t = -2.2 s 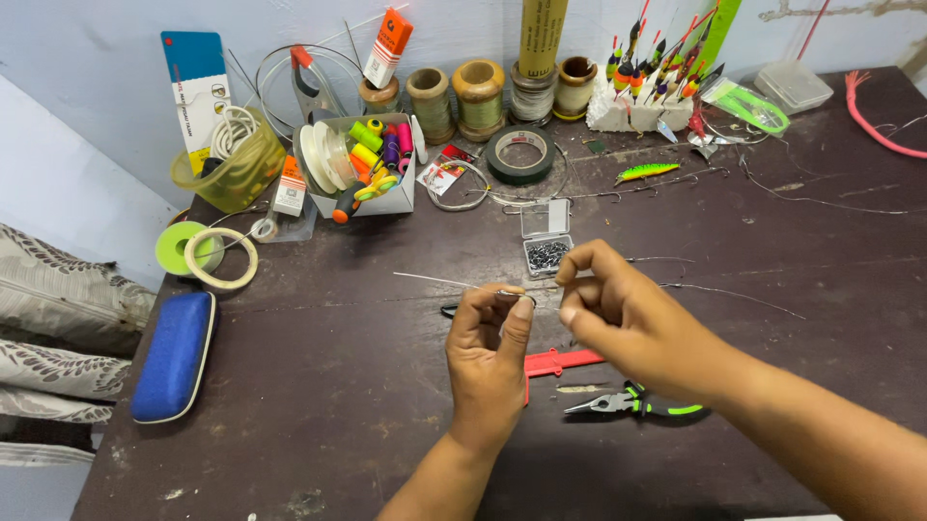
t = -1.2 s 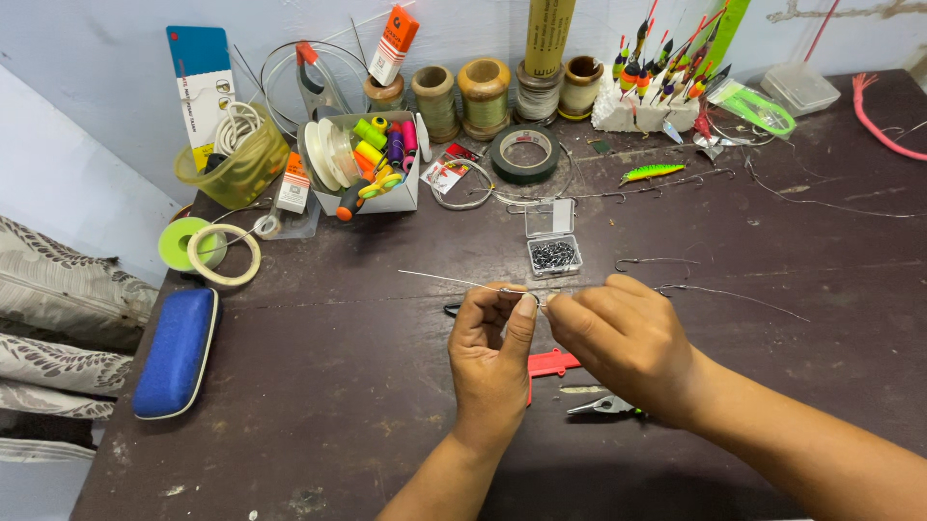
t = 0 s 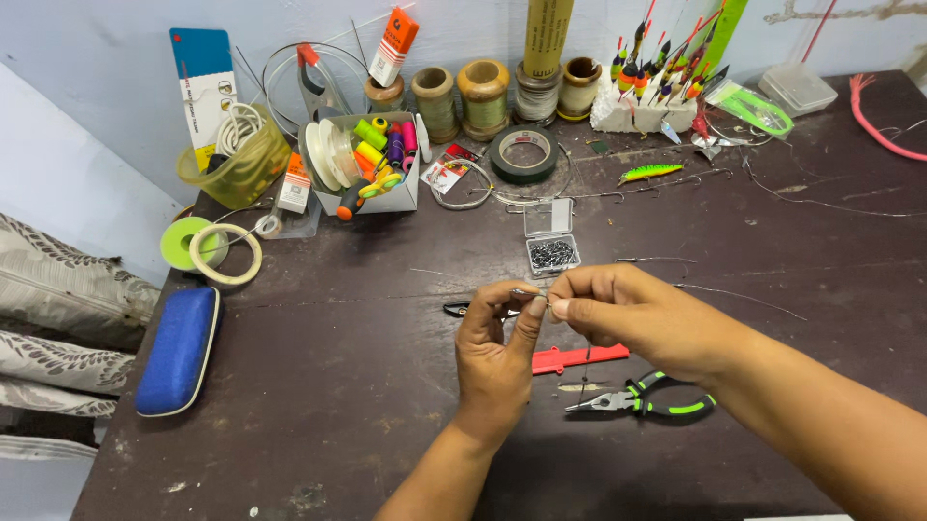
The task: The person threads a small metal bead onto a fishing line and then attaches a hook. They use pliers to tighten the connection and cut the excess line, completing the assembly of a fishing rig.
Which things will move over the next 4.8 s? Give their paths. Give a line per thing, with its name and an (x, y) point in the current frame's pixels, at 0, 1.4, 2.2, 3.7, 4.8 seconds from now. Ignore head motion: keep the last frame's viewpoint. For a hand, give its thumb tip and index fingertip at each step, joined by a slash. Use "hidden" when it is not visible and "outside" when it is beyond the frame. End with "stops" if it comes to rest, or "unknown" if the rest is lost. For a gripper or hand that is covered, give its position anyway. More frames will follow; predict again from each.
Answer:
left hand: (539, 305)/(532, 294) (534, 307)/(526, 298) (536, 321)/(528, 313) (529, 303)/(521, 297) (529, 304)/(520, 296)
right hand: (553, 308)/(560, 328) (550, 321)/(561, 318) (553, 309)/(565, 331) (551, 313)/(560, 312) (549, 312)/(553, 310)

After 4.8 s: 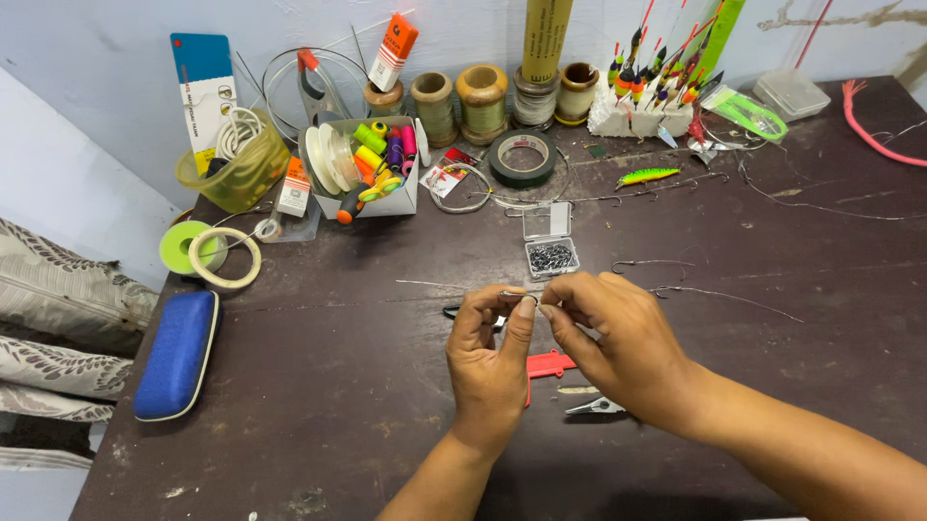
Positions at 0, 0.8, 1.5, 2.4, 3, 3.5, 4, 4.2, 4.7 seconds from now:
thin wire fishing leader with hooks: (530, 295) (529, 297) (541, 303) (546, 304) (540, 302) (541, 302) (545, 313) (545, 321) (542, 306)
left hand: (527, 306)/(518, 298) (527, 309)/(520, 301) (540, 311)/(534, 301) (545, 316)/(538, 308) (539, 310)/(533, 306) (540, 312)/(535, 307) (544, 320)/(538, 309) (542, 328)/(537, 319) (538, 314)/(532, 305)
right hand: (547, 314)/(551, 313) (553, 314)/(548, 313) (555, 312)/(561, 327) (573, 321)/(564, 317) (561, 327)/(558, 315) (559, 327)/(569, 325) (555, 331)/(573, 343) (560, 332)/(577, 340) (563, 334)/(563, 315)

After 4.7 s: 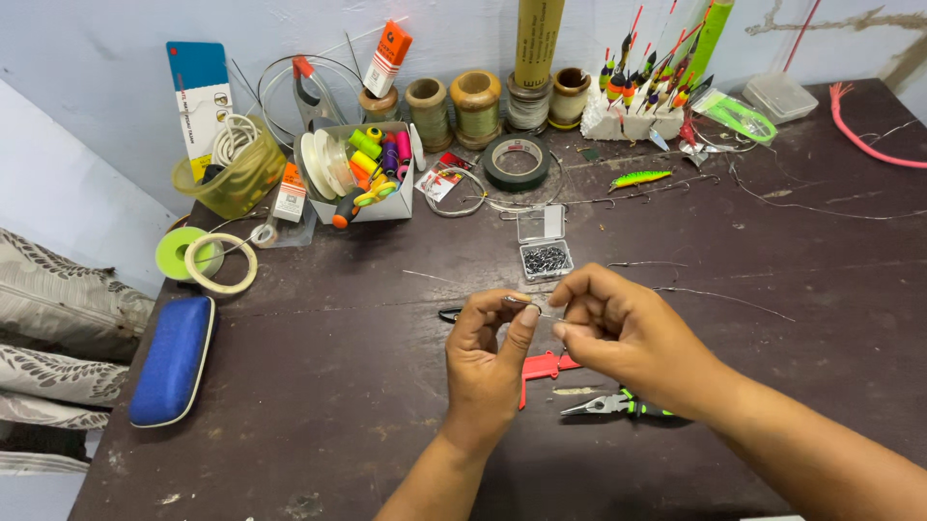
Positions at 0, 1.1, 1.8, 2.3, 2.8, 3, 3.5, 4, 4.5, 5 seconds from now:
thin wire fishing leader with hooks: (535, 305) (541, 316) (535, 309) (542, 328) (529, 302) (524, 300) (523, 298) (528, 293) (536, 299) (549, 301)
left hand: (530, 314)/(524, 305) (536, 320)/(529, 306) (535, 317)/(527, 306) (535, 332)/(529, 324) (524, 313)/(514, 302) (519, 300)/(510, 294) (513, 291)/(505, 285) (517, 280)/(511, 270) (531, 283)/(522, 277) (549, 293)/(542, 282)
right hand: (556, 333)/(555, 314) (554, 323)/(565, 327) (549, 322)/(560, 331) (557, 332)/(570, 340) (549, 321)/(546, 323) (549, 328)/(535, 317) (567, 295)/(552, 286) (547, 322)/(535, 309) (551, 322)/(543, 324) (561, 325)/(569, 347)

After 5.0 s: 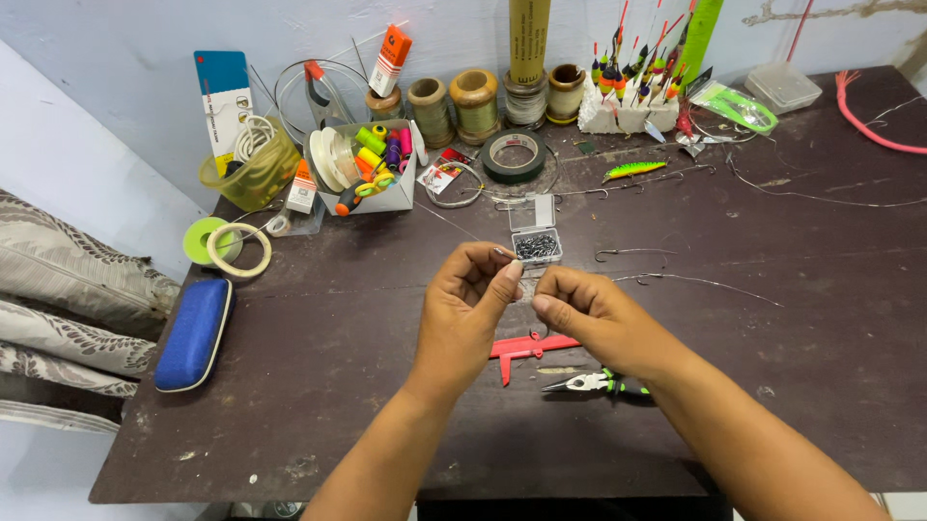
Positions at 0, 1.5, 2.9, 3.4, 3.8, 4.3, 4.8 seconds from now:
left hand: (518, 266)/(513, 257) (514, 239)/(521, 234) (522, 235)/(526, 230) (533, 251)/(533, 245) (537, 260)/(539, 253) (529, 284)/(533, 274) (531, 287)/(534, 287)
right hand: (534, 299)/(542, 320) (531, 297)/(532, 306) (534, 297)/(530, 309) (533, 299)/(526, 291) (535, 286)/(532, 281) (544, 295)/(535, 296) (546, 291)/(546, 293)

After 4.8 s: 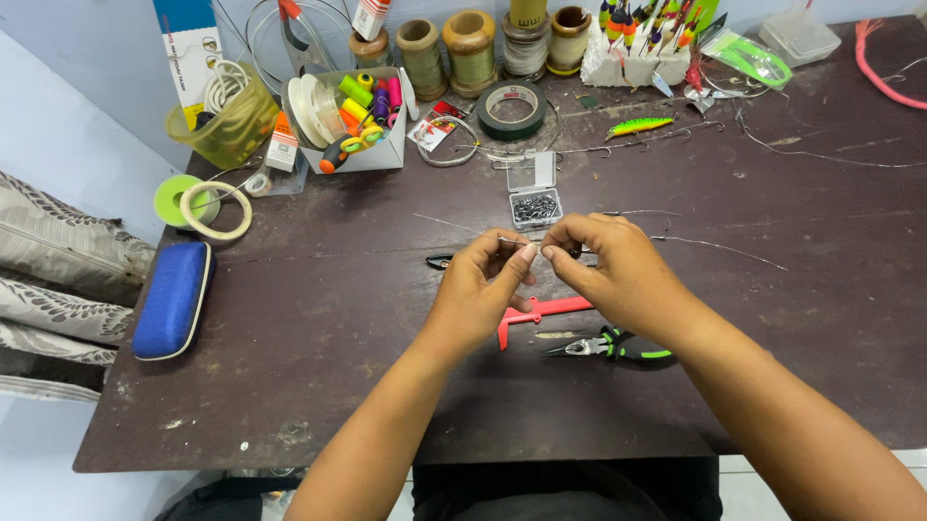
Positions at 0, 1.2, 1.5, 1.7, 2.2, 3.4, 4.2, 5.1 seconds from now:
thin wire fishing leader with hooks: (533, 246) (525, 241) (524, 240) (523, 242) (528, 246) (530, 253) (530, 268) (555, 222)
black-handled cutting pliers: (440, 260) (440, 260) (440, 260) (440, 260) (440, 260) (440, 260) (440, 260) (464, 257)
left hand: (532, 250)/(534, 250) (510, 240)/(514, 247) (508, 237)/(511, 246) (506, 238)/(509, 247) (514, 246)/(517, 255) (514, 247)/(520, 252) (509, 258)/(520, 257) (475, 273)/(463, 246)
right hand: (548, 255)/(547, 256) (572, 223)/(554, 233) (559, 257)/(552, 258) (559, 268)/(546, 261) (555, 266)/(535, 257) (552, 262)/(537, 261) (548, 275)/(548, 271) (577, 226)/(575, 231)

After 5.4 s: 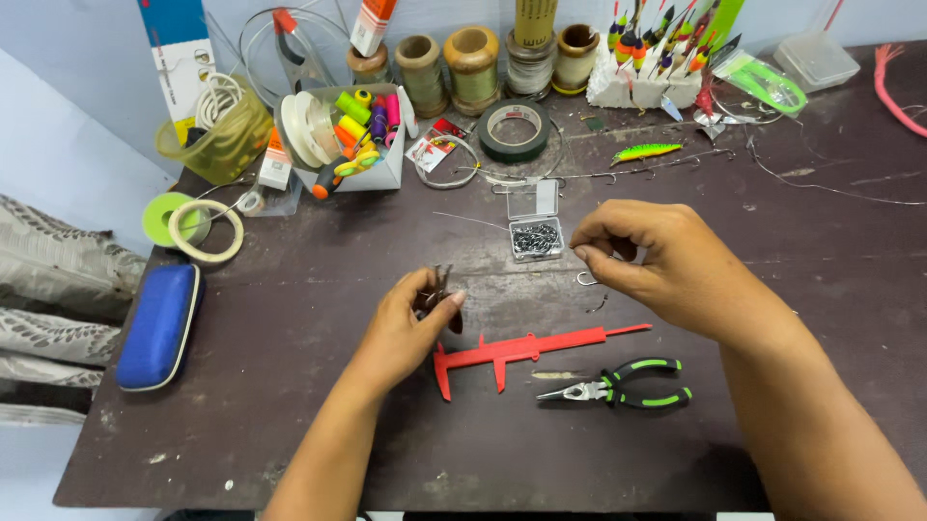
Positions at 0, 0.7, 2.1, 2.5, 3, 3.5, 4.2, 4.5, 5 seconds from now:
thin wire fishing leader with hooks: (566, 247) (577, 229) (561, 236) (555, 233) stops
black-handled cutting pliers: (439, 295) (512, 313) (531, 283) (529, 279) (526, 271) stops
left hand: (459, 296)/(435, 310) (538, 353)/(545, 315) (545, 319)/(557, 303) (543, 308)/(557, 310) (547, 299)/(552, 315) (544, 300)/(554, 318) (546, 295)/(552, 315) (545, 296)/(552, 314) (542, 300)/(552, 307)
right hand: (580, 253)/(582, 260) (589, 239)/(589, 243) (572, 243)/(577, 245) (567, 242)/(570, 244) stops

